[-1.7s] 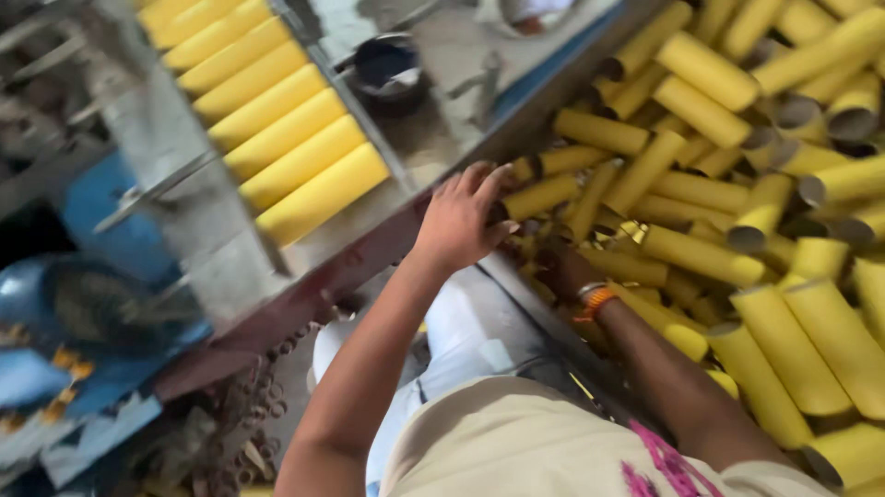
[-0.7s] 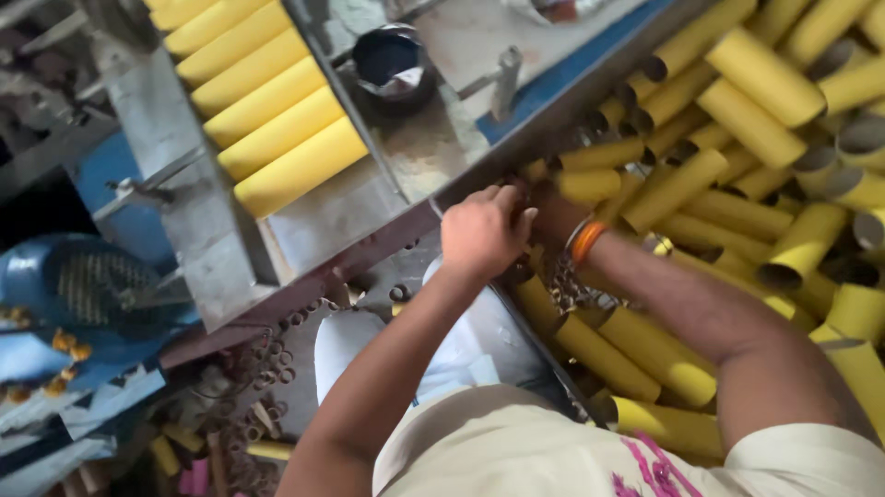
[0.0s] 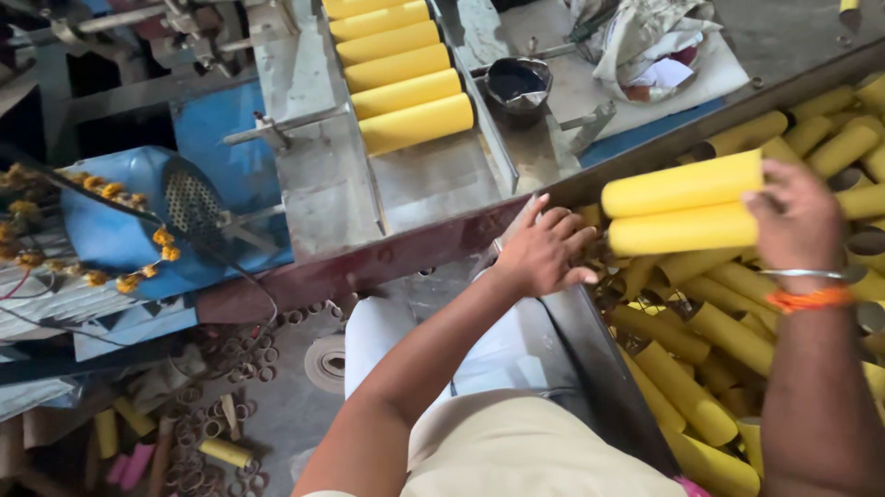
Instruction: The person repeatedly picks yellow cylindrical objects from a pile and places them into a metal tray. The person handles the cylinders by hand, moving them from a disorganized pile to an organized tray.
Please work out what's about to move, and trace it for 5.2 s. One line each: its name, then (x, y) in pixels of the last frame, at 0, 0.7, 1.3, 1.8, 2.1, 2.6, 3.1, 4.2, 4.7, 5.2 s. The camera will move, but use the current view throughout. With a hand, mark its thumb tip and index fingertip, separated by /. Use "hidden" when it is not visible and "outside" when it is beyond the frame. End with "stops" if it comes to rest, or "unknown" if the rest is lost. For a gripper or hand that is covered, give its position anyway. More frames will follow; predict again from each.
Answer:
pair of yellow cardboard tubes: (684, 204) (439, 155) (418, 126) stops
pair of yellow cardboard tubes: hidden hidden (652, 220) (652, 220) (666, 221) (674, 228) (575, 151) (412, 97) stops
yellow cardboard tube: hidden hidden hidden hidden hidden hidden hidden (732, 317) (724, 266) outside
yellow cardboard tube: hidden hidden hidden hidden hidden hidden hidden (719, 215) (719, 215) (648, 240)
left hand: (595, 279)/(590, 229) (455, 207)/(430, 125) (636, 262)/(649, 211) (639, 260)/(633, 235) (652, 256)/(646, 237) (644, 256)/(636, 235) (559, 216)/(515, 122) (636, 264)/(643, 219) (636, 267)/(631, 233) (638, 266)/(627, 241)
right hand: (750, 203)/(764, 173) (475, 136)/(474, 126) (655, 288)/(667, 271) (697, 250)/(710, 223) (606, 232)/(609, 222) (713, 210)/(708, 209) (634, 124)/(644, 98) (677, 305)/(687, 289) (680, 271)/(712, 258) (609, 259)/(645, 229)

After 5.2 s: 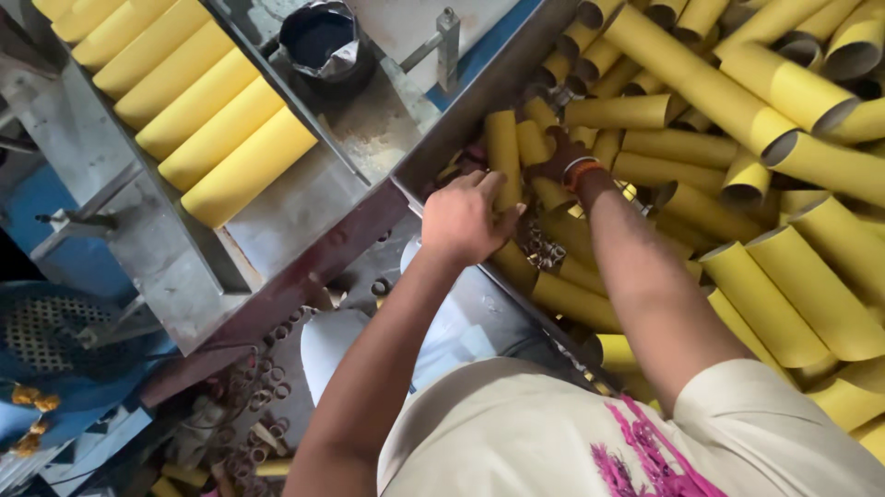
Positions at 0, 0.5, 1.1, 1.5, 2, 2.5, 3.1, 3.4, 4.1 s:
yellow cardboard tube: (503, 156) (470, 154) (475, 163) (492, 164) (258, 171) (200, 123) stops
yellow cardboard tube: (539, 159) (522, 146) (517, 147) (549, 152) (267, 226) (216, 229) (238, 192) (221, 138) (221, 138)
left hand: (521, 209)/(501, 184) (516, 205)/(497, 188) (509, 192)/(491, 161) (496, 173)/(472, 123) (286, 190)/(253, 141) (158, 215)/(97, 168) (305, 182)/(288, 162) (513, 188)/(499, 160) (507, 193)/(489, 180)
right hand: (530, 176)/(556, 126) (512, 177)/(514, 162) (506, 174)/(494, 171) (551, 202)/(519, 154) (363, 244)/(355, 198) (300, 180)/(268, 159) (531, 103)/(532, 87) (509, 150)/(522, 112) (654, 105)/(658, 97)

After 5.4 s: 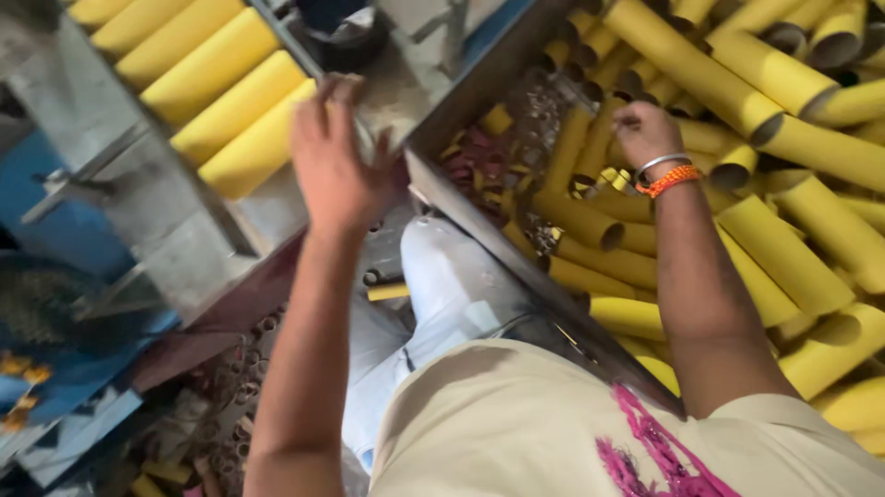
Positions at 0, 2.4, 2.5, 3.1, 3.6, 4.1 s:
pair of yellow cardboard tubes: (584, 145) (263, 150) (249, 108) stops
pair of yellow cardboard tubes: hidden hidden hidden (553, 213) (569, 150) (566, 162)
left hand: (390, 134)/(352, 83) outside (385, 383)/(389, 338) (536, 179)/(525, 172) (533, 194)/(515, 167) (538, 185)/(517, 156)
right hand: (616, 125)/(615, 116) (320, 74)/(319, 62) (384, 64)/(387, 48) (603, 223)/(589, 208) (615, 129)/(604, 119) (598, 128)/(588, 130)

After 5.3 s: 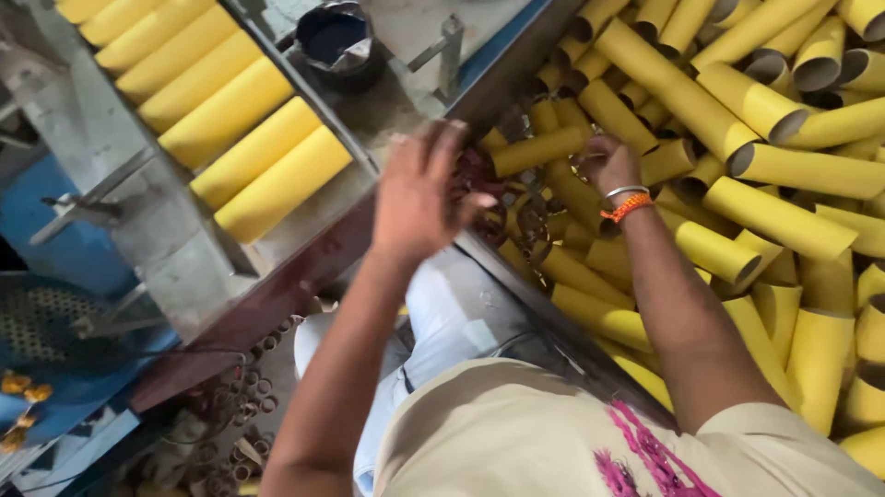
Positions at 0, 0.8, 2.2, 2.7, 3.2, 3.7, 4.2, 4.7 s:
pair of yellow cardboard tubes: (539, 149) (602, 155) (311, 166) (255, 140) stops
pair of yellow cardboard tubes: hidden hidden hidden (672, 166) (669, 169) (628, 78) (390, 113) (286, 174)
left hand: (482, 199)/(446, 125) (528, 206)/(509, 172) (358, 217)/(279, 139) (536, 214)/(526, 152) (537, 205)/(531, 174) (519, 200)/(501, 151) (349, 243)/(312, 218) (334, 213)/(260, 138)
right hand: (578, 156)/(579, 143) (665, 125)/(693, 99) (452, 108)/(457, 99) (620, 185)/(642, 167) (603, 174)/(616, 162) (696, 74)/(729, 32) (454, 71)/(447, 24) (334, 127)/(330, 117)

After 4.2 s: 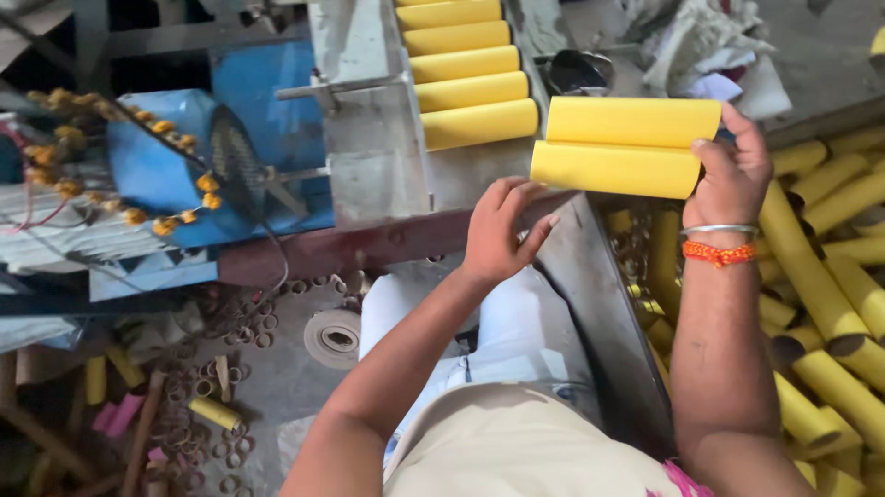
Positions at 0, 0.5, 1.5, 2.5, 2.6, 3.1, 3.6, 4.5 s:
pair of yellow cardboard tubes: (625, 145) (506, 144) (466, 119) (466, 119) (466, 119) (466, 119) (466, 119) hidden
pair of yellow cardboard tubes: hidden hidden (812, 424) (616, 166) (573, 167) (516, 151) (466, 150) (465, 88)
left hand: (557, 219)/(543, 184) (512, 195)/(504, 107) (629, 330)/(642, 284) (615, 237)/(611, 119) (592, 235)/(584, 120) (554, 213)/(552, 108) (535, 204)/(535, 121) (655, 309)/(654, 274)
right hand: (699, 143)/(720, 107) (567, 131)/(571, 122) (831, 432)/(863, 419) (681, 160)/(693, 133) (645, 157)/(653, 128) (581, 130)/(584, 107) (699, 240)/(706, 227) (791, 402)/(792, 389)

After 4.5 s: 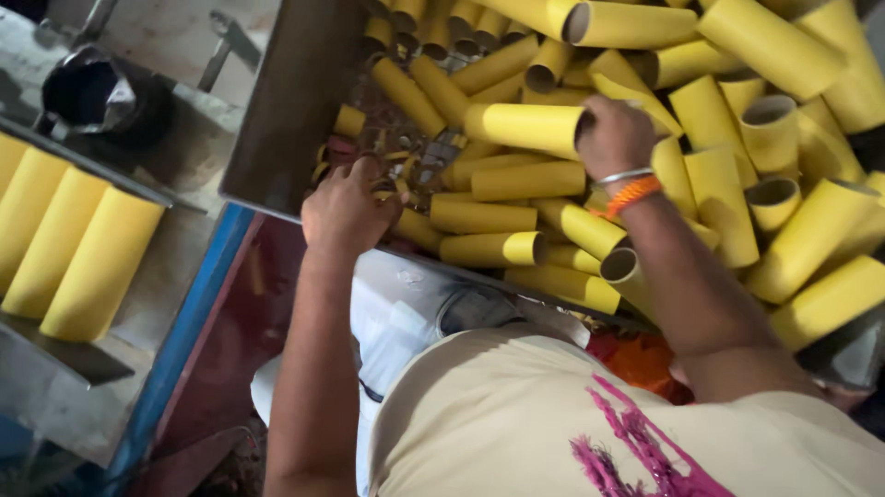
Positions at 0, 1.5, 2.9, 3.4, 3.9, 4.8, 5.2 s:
pair of yellow cardboard tubes: (528, 128) (98, 267) outside stops
pair of yellow cardboard tubes: hidden hidden (468, 163) (382, 107) (145, 182) (103, 267) (52, 271)
left hand: (406, 198)/(378, 169) (186, 286)/outside (380, 199)/(348, 163) (324, 235)/(267, 192) (40, 345)/(8, 344) (181, 295)/(48, 255) (334, 211)/(266, 146)
right hand: (587, 122)/(580, 110) (129, 207)/(78, 206) (493, 196)/(484, 182) (424, 54)/(406, 10) (161, 95)/(134, 73) (212, 134)/(201, 124) (476, 150)/(470, 118)

